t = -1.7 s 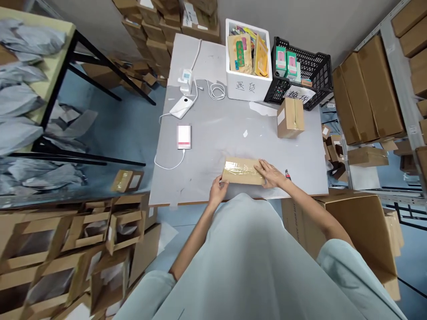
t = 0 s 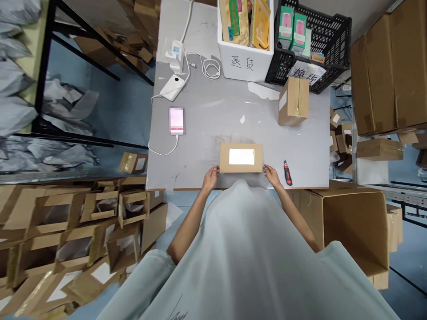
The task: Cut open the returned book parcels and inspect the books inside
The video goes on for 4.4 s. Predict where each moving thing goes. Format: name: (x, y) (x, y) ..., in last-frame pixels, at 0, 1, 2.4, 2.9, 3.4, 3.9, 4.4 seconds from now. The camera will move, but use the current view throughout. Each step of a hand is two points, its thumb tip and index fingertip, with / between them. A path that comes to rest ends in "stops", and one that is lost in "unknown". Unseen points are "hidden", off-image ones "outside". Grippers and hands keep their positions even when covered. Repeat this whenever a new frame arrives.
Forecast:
left hand: (216, 167)/(220, 166) (219, 161)/(217, 158) (217, 156)/(218, 156) (218, 170)/(220, 168) (220, 147)/(223, 151) (220, 158)/(219, 153) (217, 158)/(219, 160)
right hand: (263, 166)/(261, 165) (263, 161)/(262, 159) (262, 157)/(263, 156) (255, 172)/(258, 170) (259, 150)/(257, 156) (262, 160)/(262, 155) (252, 166)/(256, 157)

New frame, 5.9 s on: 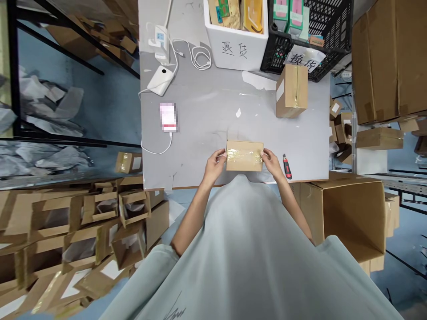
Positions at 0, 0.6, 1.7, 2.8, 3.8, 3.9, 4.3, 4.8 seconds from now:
small taped cardboard parcel: (244, 156) (244, 157) hidden (233, 157) (239, 152) (239, 153) stops
taller taped cardboard parcel: (292, 91) (292, 91) (292, 91) (294, 94) (307, 83) stops
right hand: (260, 151)/(260, 148) (259, 151)/(256, 150) (263, 156)/(265, 149) (287, 111)/(299, 97) (267, 161)/(260, 164) (267, 161)/(258, 165) (259, 160)/(258, 160) unknown

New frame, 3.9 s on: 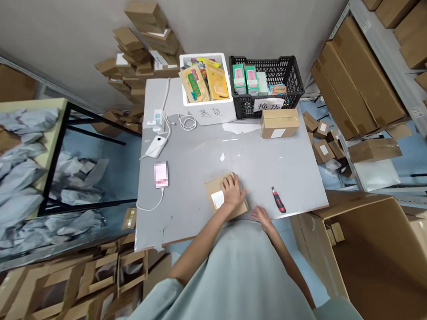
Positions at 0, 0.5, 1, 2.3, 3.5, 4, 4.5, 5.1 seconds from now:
red and black utility knife: (278, 200) (278, 200) (278, 200) (249, 196) (221, 207) (219, 202) (239, 196) (265, 193)
left hand: (244, 188)/(235, 175) (212, 187)/(210, 182) (205, 213)/(205, 213) (212, 214)/(212, 193) (217, 213)/(216, 193) (216, 213)/(216, 192) (212, 213)/(214, 192) (214, 210)/(212, 192)
right hand: (253, 200)/(248, 205) (243, 201)/(245, 200) unknown

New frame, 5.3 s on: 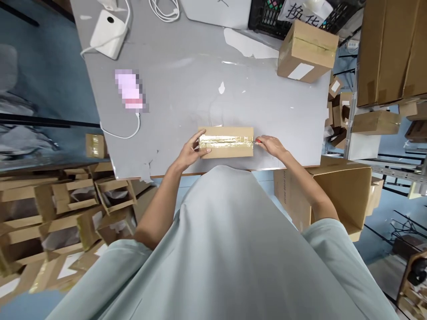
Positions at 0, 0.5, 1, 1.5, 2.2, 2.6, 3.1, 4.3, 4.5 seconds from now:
small taped cardboard parcel: (226, 142) (222, 142) (205, 140) (227, 141) (224, 140) (222, 140) stops
red and black utility knife: (264, 143) (259, 146) (240, 150) (252, 144) (225, 155) (212, 154) (211, 157) (252, 152) (248, 147)
left hand: (212, 150)/(206, 131) (204, 150)/(198, 130) (180, 150)/(174, 132) (207, 143)/(206, 133) (200, 135)/(202, 131) (200, 135)/(203, 130) (201, 136)/(205, 132) (236, 135)/(238, 131) (234, 136)/(237, 131)
right hand: (256, 143)/(256, 143) (253, 144)/(251, 143) (237, 139)/(239, 149) (246, 140)/(247, 133) (218, 154)/(222, 143) (205, 156)/(208, 143) (207, 158)/(212, 150) (249, 152)/(250, 141) (245, 146)/(244, 136)

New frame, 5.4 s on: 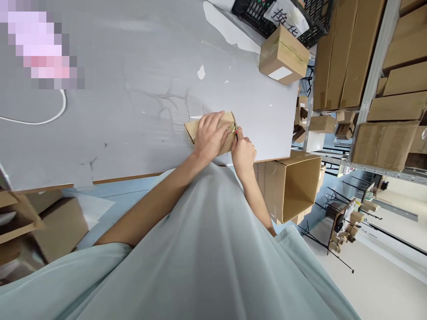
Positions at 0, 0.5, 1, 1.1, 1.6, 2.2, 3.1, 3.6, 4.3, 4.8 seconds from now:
small taped cardboard parcel: (212, 133) (214, 136) (215, 136) (215, 137) (212, 137) (213, 137) (200, 144) (188, 145) (206, 136) (204, 135)
red and black utility knife: (237, 136) (243, 149) (244, 155) (243, 156) (238, 143) (240, 147) (245, 148) (241, 145) (234, 140) (207, 144)
left hand: (230, 130)/(234, 126) (231, 131)/(236, 128) (231, 133)/(235, 131) (232, 134)/(235, 132) (231, 135)/(234, 132) (232, 135)/(234, 132) (198, 140)/(197, 126) (168, 156)/(153, 140) (187, 151)/(174, 128) (184, 151)/(181, 131)
right hand: (238, 140)/(239, 128) (242, 148)/(242, 143) (243, 156)/(244, 147) (243, 157)/(243, 149) (238, 144)/(239, 135) (241, 148)/(241, 142) (243, 142)/(238, 143) unknown

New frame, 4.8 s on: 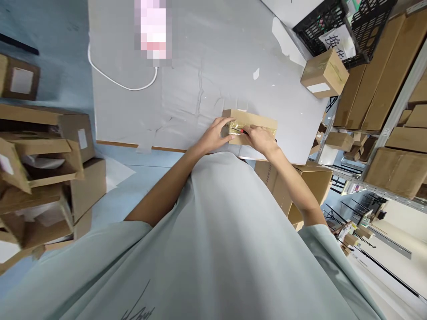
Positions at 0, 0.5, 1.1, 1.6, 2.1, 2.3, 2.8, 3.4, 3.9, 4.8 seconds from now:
small taped cardboard parcel: (250, 127) (249, 127) (251, 127) (250, 129) (249, 130) (250, 131) (237, 128) (259, 132) (263, 132) (264, 132)
red and black utility knife: (254, 134) (256, 131) (267, 133) (290, 136) (275, 140) (268, 141) (264, 139) (282, 138) (276, 143) (252, 140)
left hand: (234, 137)/(235, 120) (234, 138)/(235, 120) (235, 136)/(232, 119) (235, 135)/(228, 119) (233, 130)/(224, 116) (246, 136)/(232, 117) (224, 130)/(210, 111) (240, 128)/(236, 118) (251, 121)/(253, 117) (252, 121)/(253, 117)
right hand: (243, 133)/(244, 133) (246, 129)/(243, 130) (262, 131)/(258, 134) (281, 136)/(279, 136) (273, 134)/(269, 140) (268, 131)/(265, 137) (265, 128)/(261, 137) (284, 135)/(277, 132) (273, 139)/(271, 135) (250, 136)/(251, 132)

